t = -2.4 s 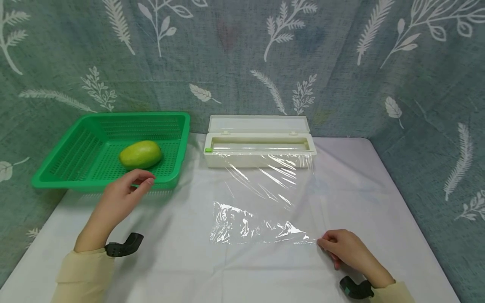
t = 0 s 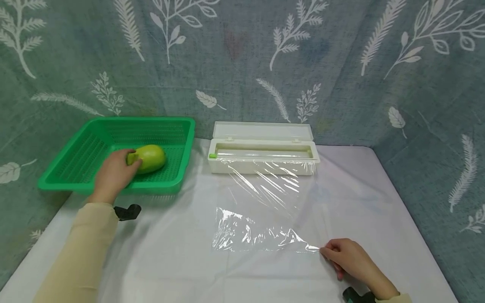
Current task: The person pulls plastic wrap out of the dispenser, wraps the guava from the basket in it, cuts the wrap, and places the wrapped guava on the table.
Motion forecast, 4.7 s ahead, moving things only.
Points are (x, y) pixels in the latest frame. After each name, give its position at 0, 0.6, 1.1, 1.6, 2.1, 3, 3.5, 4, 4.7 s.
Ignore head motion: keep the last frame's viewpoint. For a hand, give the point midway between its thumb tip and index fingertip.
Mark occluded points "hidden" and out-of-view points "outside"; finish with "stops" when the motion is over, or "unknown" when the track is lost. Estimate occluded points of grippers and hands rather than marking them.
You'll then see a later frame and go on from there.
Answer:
green guava: (146, 159) (147, 158) (149, 159) (150, 161) (155, 162) (155, 164) (155, 163) (155, 164) (152, 160)
left hand: (131, 154) (138, 156) (139, 157) (141, 159) (145, 158) (149, 161) (148, 158) (148, 160) (145, 156)

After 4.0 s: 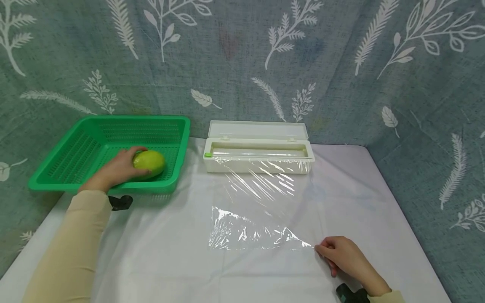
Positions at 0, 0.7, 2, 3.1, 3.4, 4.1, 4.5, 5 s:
green guava: (149, 163) (147, 159) (148, 150) (175, 142) (200, 152) (244, 179) (254, 190) (257, 198)
clear plastic wrap sheet: (263, 205) (261, 206) (257, 204) (258, 205) (258, 205) (262, 206) (263, 210) (268, 214)
left hand: (142, 160) (140, 156) (140, 148) (168, 141) (191, 152) (235, 178) (244, 188) (247, 194)

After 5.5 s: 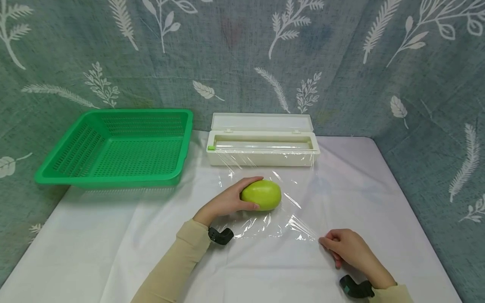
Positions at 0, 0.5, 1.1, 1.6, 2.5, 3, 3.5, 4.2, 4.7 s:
clear plastic wrap sheet: (271, 212) (272, 213) (270, 213) (269, 204) (269, 204) (275, 198) (276, 200) (279, 199) (281, 193)
left hand: (251, 192) (251, 191) (248, 190) (246, 187) (244, 185) (242, 185) (243, 185) (246, 188) (247, 201)
right hand: (313, 243) (313, 243) (317, 244) (298, 228) (248, 226) (252, 233) (257, 233) (256, 225) (256, 216)

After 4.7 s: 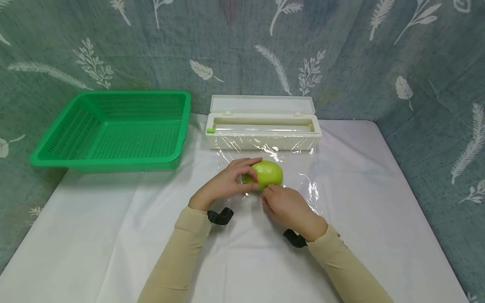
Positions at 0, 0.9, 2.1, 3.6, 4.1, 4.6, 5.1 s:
clear plastic wrap sheet: (285, 175) (285, 168) (273, 162) (263, 155) (260, 151) stops
left hand: (248, 186) (243, 193) (238, 185) (236, 171) (236, 168) stops
right hand: (256, 200) (261, 190) (274, 188) (269, 171) (268, 163) (268, 161) (259, 163)

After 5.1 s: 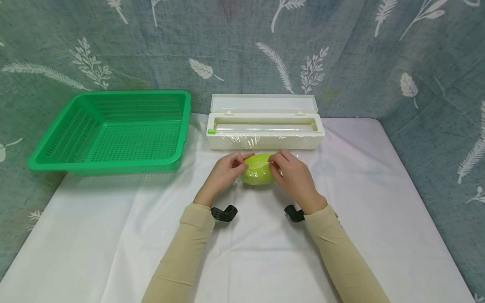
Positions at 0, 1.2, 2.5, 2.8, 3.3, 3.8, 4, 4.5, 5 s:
left hand: (237, 167) (238, 160) (221, 179) (222, 174) (228, 160) (234, 157) (233, 157) (234, 154) (241, 157)

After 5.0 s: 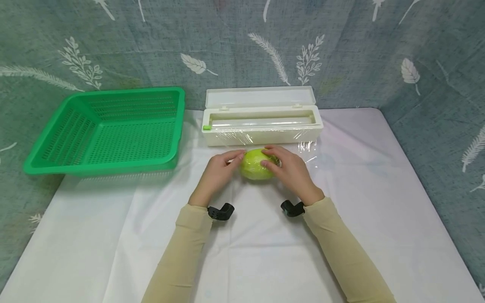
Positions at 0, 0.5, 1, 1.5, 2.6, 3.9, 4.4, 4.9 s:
clear plastic wrap sheet: (261, 146) (261, 145) (262, 144) (275, 151) stops
left hand: (236, 153) (245, 161) (250, 159) (250, 158) unknown
right hand: (253, 157) (251, 157) (252, 155) (281, 164) (273, 169) (299, 161) (298, 155) (299, 146)

